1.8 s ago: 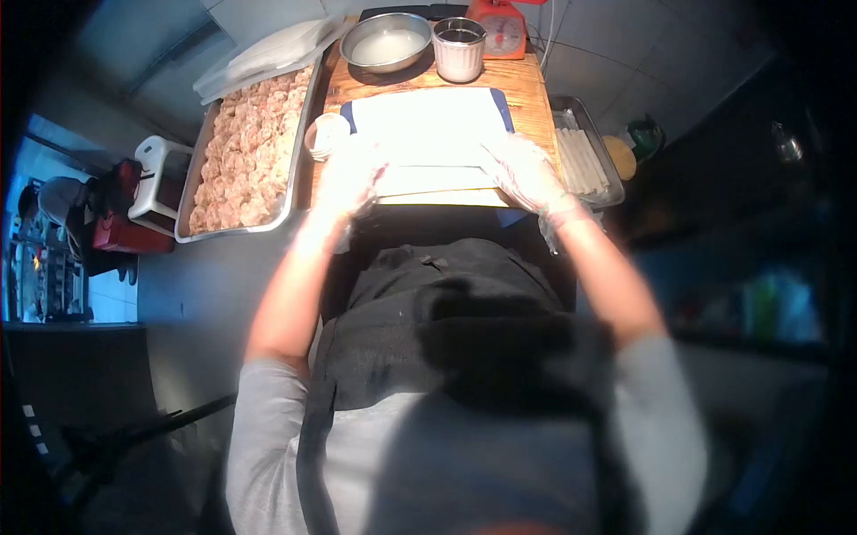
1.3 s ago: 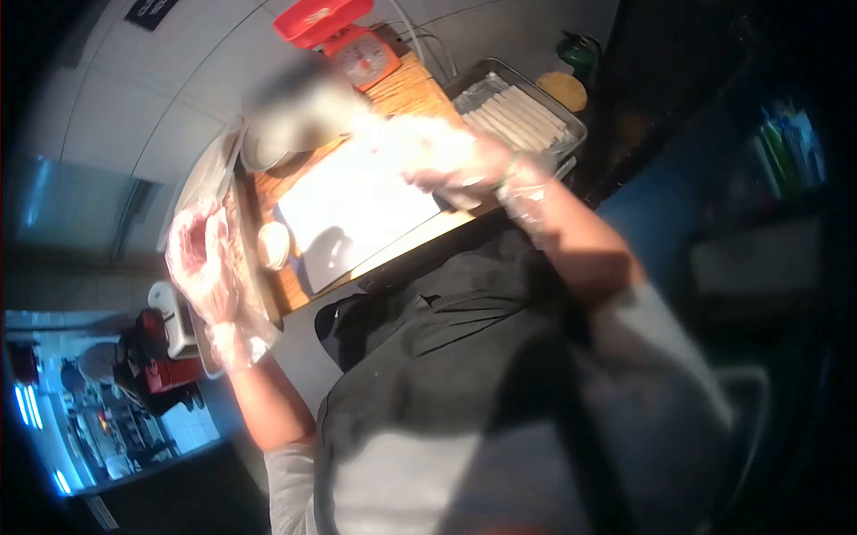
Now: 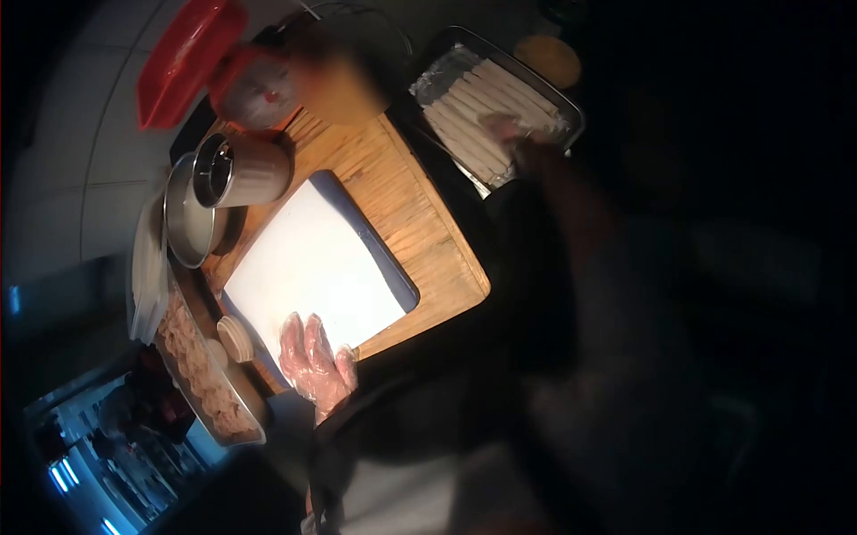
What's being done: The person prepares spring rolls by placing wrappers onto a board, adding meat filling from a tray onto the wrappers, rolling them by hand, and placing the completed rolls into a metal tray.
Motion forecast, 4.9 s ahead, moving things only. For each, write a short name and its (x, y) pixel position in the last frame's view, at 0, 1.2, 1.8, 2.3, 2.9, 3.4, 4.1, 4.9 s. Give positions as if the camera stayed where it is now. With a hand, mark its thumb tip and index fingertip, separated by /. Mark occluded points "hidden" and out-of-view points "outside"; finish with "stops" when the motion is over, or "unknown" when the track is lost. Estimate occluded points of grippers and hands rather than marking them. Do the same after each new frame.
left hand: (340, 347)/(314, 319) (222, 441)/(222, 433) (121, 339)/(114, 328) (140, 281)/(137, 270) (142, 272)/(138, 270) (146, 271)/(140, 266) (146, 269)/(143, 266) (139, 264)/(141, 261)
right hand: (484, 125)/(485, 125) (389, 193)/(404, 192) (356, 236)/(362, 203) (379, 227)/(368, 214) (382, 224)/(371, 213) (380, 226)/(370, 215) (383, 225)/(375, 215) (374, 230)/(362, 220)

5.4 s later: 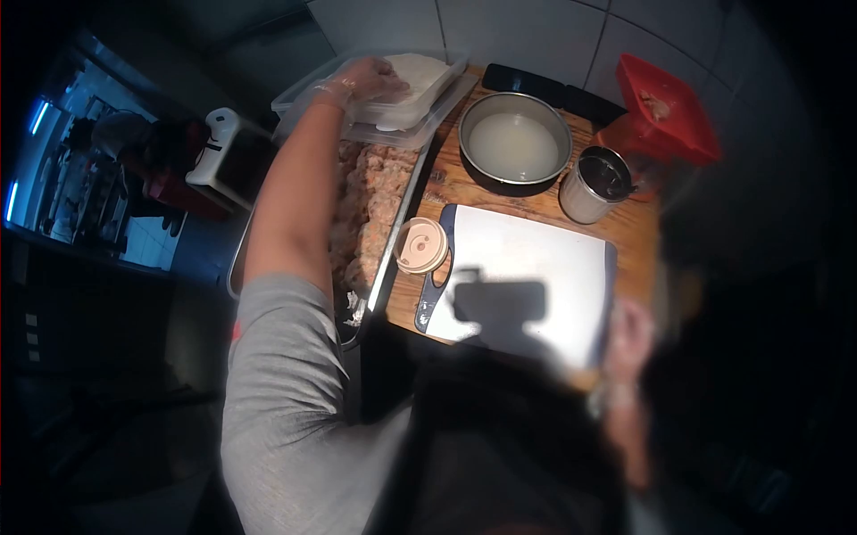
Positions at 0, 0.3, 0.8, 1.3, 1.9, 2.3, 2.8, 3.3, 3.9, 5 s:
thin white spring roll wrapper: (411, 82) (411, 82) (411, 82) (413, 81) (408, 81) (408, 80) (308, 48) (319, 138) (538, 271) (491, 351)
left hand: (402, 88)/(393, 86) (408, 86)/(394, 77) (412, 87)/(405, 79) (405, 84)/(394, 81) (391, 77)/(386, 77) (388, 75)/(393, 73) (246, 19)/(243, 10) outside (564, 296)/(526, 273) (537, 405)/(533, 335)
right hand: (617, 314)/(619, 304) (616, 313)/(619, 305) (615, 313)/(618, 305) (616, 312)/(617, 305) (616, 313)/(617, 306) (614, 313)/(617, 305) (615, 313)/(618, 305) (589, 303)/(608, 278) (523, 329)/(618, 236) (560, 324)/(607, 279)

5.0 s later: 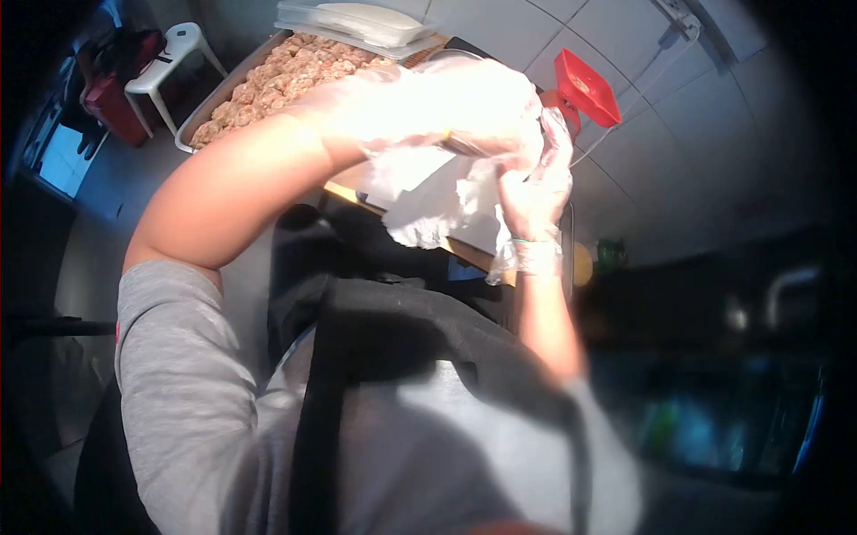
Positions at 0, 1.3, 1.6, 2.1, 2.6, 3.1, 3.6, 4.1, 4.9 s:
portion of pink meat filling: hidden (269, 163) (269, 163) (265, 160) (267, 158) (271, 103) (470, 194) (460, 203) (460, 203)
left hand: (524, 137)/(510, 116) (426, 139)/(422, 133) (405, 137)/(410, 122) (277, 176)/(267, 162) (283, 178)/(281, 165) (277, 101)/(288, 88) (483, 210)/(484, 187) (288, 144)/(286, 143) (269, 155)/(270, 152)
right hand: (509, 155)/(545, 120) (521, 190)/(516, 178) (529, 197)/(534, 179) (532, 208)/(544, 197) (531, 209)/(541, 198) (531, 209)/(541, 198) (532, 214)/(542, 201) stops

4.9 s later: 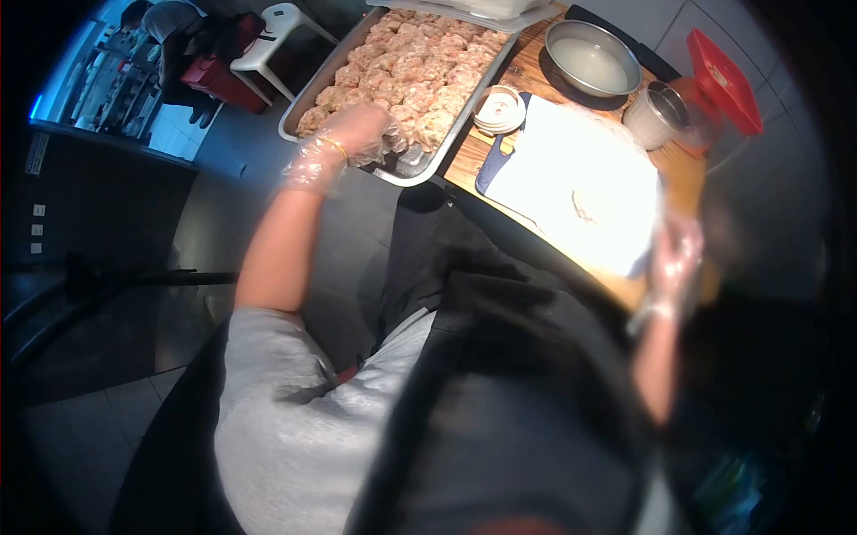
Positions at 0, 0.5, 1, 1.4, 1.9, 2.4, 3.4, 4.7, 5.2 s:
portion of pink meat filling: (589, 203) (591, 197) (584, 204) (581, 198) (595, 209) (605, 216) (584, 200) (558, 187) (568, 189)
left hand: (377, 144)/(379, 139) (583, 214)/(597, 176) (591, 215)/(597, 187) (581, 196)/(587, 172) (579, 188)/(591, 163) (613, 224)/(617, 200) (563, 197)/(574, 170) (544, 176)/(546, 155) (569, 176)/(575, 156)
right hand: (661, 227)/(671, 215) (596, 223)/(614, 182) (599, 224)/(601, 207) (583, 222)/(591, 199) (626, 235)/(632, 217) (627, 252)/(638, 218) (604, 231)/(617, 191) (561, 196)/(578, 181) (585, 195)/(596, 184)

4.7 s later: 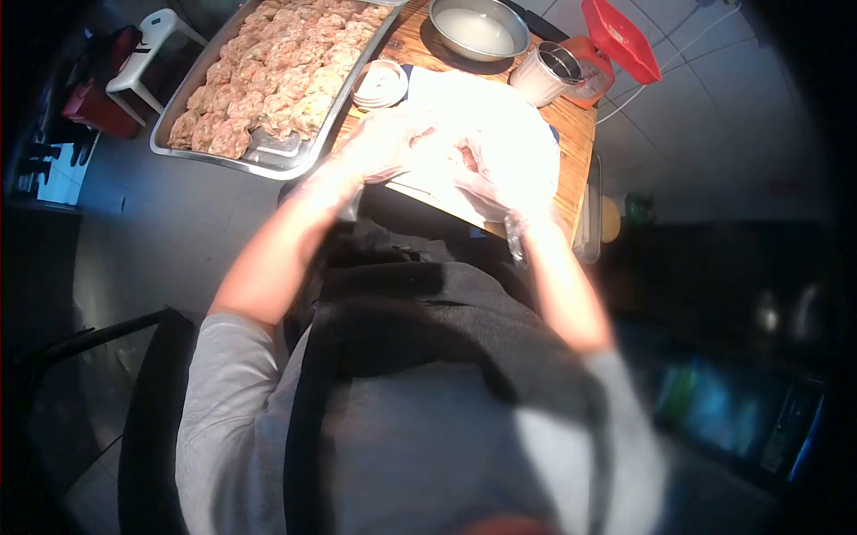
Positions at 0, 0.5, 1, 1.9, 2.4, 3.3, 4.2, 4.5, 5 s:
portion of pink meat filling: (449, 154) (460, 154) (478, 168) (489, 172) (485, 175) (481, 167) (477, 173) (477, 173) (491, 181)
left hand: (435, 144)/(434, 123) (464, 139)/(467, 119) (496, 130)/(499, 131) (526, 164)/(528, 160) (461, 166)/(467, 136) (492, 160)/(515, 136) (423, 144)/(433, 115) (426, 149)/(424, 128) (465, 168)/(466, 147)
right hand: (455, 161)/(471, 145) (479, 158)/(489, 145) (516, 192)/(519, 174) (533, 204)/(536, 176) (541, 210)/(546, 188) (509, 190)/(512, 168) (529, 240)/(541, 221) (514, 236)/(527, 220) (516, 240)/(530, 226)

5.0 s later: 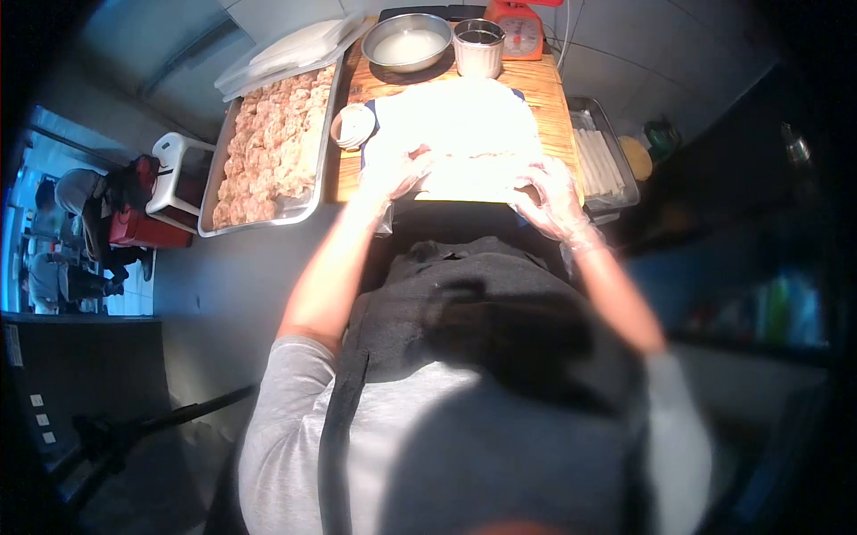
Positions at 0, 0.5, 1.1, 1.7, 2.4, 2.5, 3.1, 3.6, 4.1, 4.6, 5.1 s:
thin white spring roll wrapper: (458, 139) (464, 139) (459, 119) (454, 118) (463, 128) (462, 131) (463, 125) (476, 134) (469, 134) (476, 125) (468, 135)
left hand: (437, 156)/(432, 140) (451, 168)/(446, 141) (436, 157)/(428, 133) (464, 128)/(462, 115) (423, 116)/(435, 104) (430, 114)/(438, 102) (427, 114)/(443, 102) (451, 117)/(478, 98) stops
right hand: (514, 197)/(519, 179) (515, 199)/(518, 180) (495, 141)/(503, 128) (470, 144)/(482, 127) (456, 174)/(462, 157) (450, 168)/(457, 151) (408, 178)/(416, 164) (503, 162)/(503, 150) (477, 172)/(475, 151) (446, 174)/(442, 153) (506, 162)/(483, 129)

